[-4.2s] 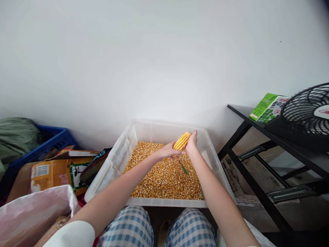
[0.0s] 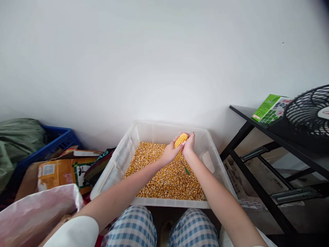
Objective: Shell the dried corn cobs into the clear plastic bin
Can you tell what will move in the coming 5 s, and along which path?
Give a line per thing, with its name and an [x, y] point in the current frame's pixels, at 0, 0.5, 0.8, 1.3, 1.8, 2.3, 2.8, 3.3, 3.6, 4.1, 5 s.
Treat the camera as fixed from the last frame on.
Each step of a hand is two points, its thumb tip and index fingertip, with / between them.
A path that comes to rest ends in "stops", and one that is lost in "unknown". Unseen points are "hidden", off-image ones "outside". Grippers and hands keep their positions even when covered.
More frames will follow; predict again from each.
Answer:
dried yellow corn cob: [180, 143] [179, 142] [177, 140] [173, 139] [172, 140] [173, 142] [170, 141] [170, 142] [170, 142] [180, 143] [181, 144]
left hand: [183, 145]/[181, 142] [180, 138]/[183, 141] [179, 141]/[177, 143] [173, 134]/[176, 139] [169, 132]/[177, 136] [177, 137]/[181, 139] [171, 133]/[178, 140] [173, 136]/[178, 141] [173, 136]/[178, 143] [177, 152]/[176, 143] [183, 157]/[181, 148]
right hand: [192, 132]/[183, 134] [189, 127]/[180, 130] [185, 134]/[178, 135] [182, 128]/[173, 130] [183, 130]/[173, 131] [181, 126]/[175, 130] [179, 129]/[172, 130] [177, 130]/[172, 131] [178, 132]/[176, 131] [195, 134]/[188, 134] [196, 127]/[186, 132]

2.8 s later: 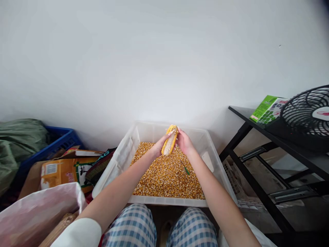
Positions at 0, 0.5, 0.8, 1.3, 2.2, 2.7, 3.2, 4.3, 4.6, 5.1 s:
dried yellow corn cob: [170, 141] [170, 141] [170, 142] [180, 143] [181, 144] [182, 144] [182, 145] [180, 143] [181, 141] [178, 140]
left hand: [171, 133]/[177, 140] [173, 135]/[177, 141] [173, 136]/[177, 143] [176, 152]/[175, 143] [183, 157]/[181, 148] [178, 155]/[176, 147] [184, 158]/[181, 151] [182, 155]/[178, 148] [182, 154]/[180, 148] [175, 151]/[172, 144]
right hand: [178, 129]/[172, 130] [177, 130]/[171, 131] [178, 132]/[176, 131] [195, 134]/[188, 134] [196, 128]/[186, 132] [196, 134]/[191, 136] [193, 129]/[186, 135] [193, 132]/[183, 135] [191, 129]/[182, 133] [189, 130]/[182, 134]

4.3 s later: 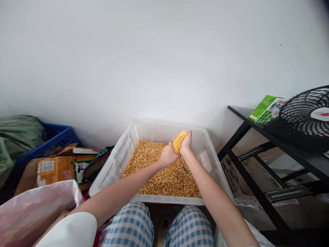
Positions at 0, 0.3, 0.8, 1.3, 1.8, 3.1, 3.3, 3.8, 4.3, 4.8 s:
dried yellow corn cob: [179, 142] [180, 140] [177, 139] [180, 142] [176, 140] [170, 146] [169, 144] stops
left hand: [180, 154]/[176, 146] [181, 153]/[178, 147] [173, 150]/[170, 143] [176, 156]/[174, 146] [179, 152]/[174, 147] [174, 147]/[177, 145] [173, 146]/[173, 148] stops

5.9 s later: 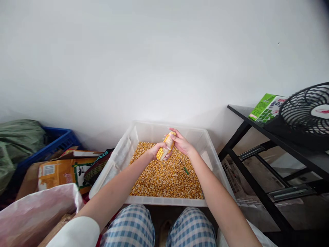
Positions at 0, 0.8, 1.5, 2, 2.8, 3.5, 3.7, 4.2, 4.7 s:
dried yellow corn cob: [166, 146] [170, 145] [175, 142] [179, 145] [179, 145] [176, 143] [172, 140] [171, 142] [180, 142]
left hand: [167, 148]/[172, 150] [175, 149]/[175, 144] [174, 149]/[171, 143] [174, 151]/[174, 145] [181, 155]/[178, 150] [178, 150]/[174, 144] [177, 147]/[174, 143] [171, 135]/[177, 141] [176, 139]/[175, 146]
right hand: [172, 136]/[170, 129] [172, 134]/[173, 132] [189, 130]/[182, 134] [193, 135]/[188, 138] [191, 131]/[186, 139] [182, 131]/[177, 135] [173, 132]/[173, 132] [179, 131]/[179, 128] [190, 133]/[183, 136]

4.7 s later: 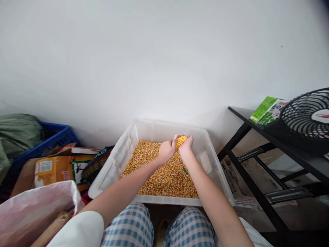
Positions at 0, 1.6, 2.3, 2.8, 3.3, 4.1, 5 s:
dried yellow corn cob: [180, 141] [173, 140] [180, 138] [178, 143] [180, 142] [177, 139] [181, 143]
left hand: [176, 139]/[174, 146] [168, 136]/[168, 145] [176, 137]/[173, 142] [178, 156]/[176, 152] [174, 151]/[174, 145] [178, 152]/[177, 150] [175, 153]/[174, 147]
right hand: [190, 133]/[184, 136] [181, 130]/[176, 134] [194, 129]/[187, 133] [191, 130]/[186, 134] [192, 134]/[185, 136] [187, 128]/[182, 134] [193, 136]/[188, 136]

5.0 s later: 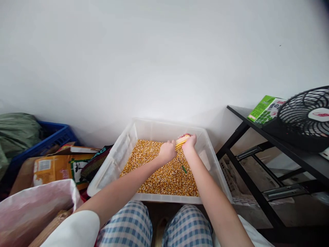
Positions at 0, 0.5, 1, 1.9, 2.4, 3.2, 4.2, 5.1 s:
dried yellow corn cob: [180, 142] [178, 140] [179, 141] [170, 144] [153, 150] [170, 154] [174, 155] [157, 162]
left hand: [174, 152]/[173, 146] [177, 151]/[174, 150] [180, 150]/[178, 145] [175, 149]/[176, 149] [159, 149]/[158, 153] [167, 159]/[170, 152] [171, 153]/[172, 152] [160, 168]/[160, 168]
right hand: [192, 135]/[187, 135] [189, 129]/[181, 133] [188, 132]/[181, 136] [180, 130]/[177, 134] [165, 155]/[157, 143] [172, 159]/[171, 152] [174, 161]/[174, 157] [167, 164]/[167, 157]

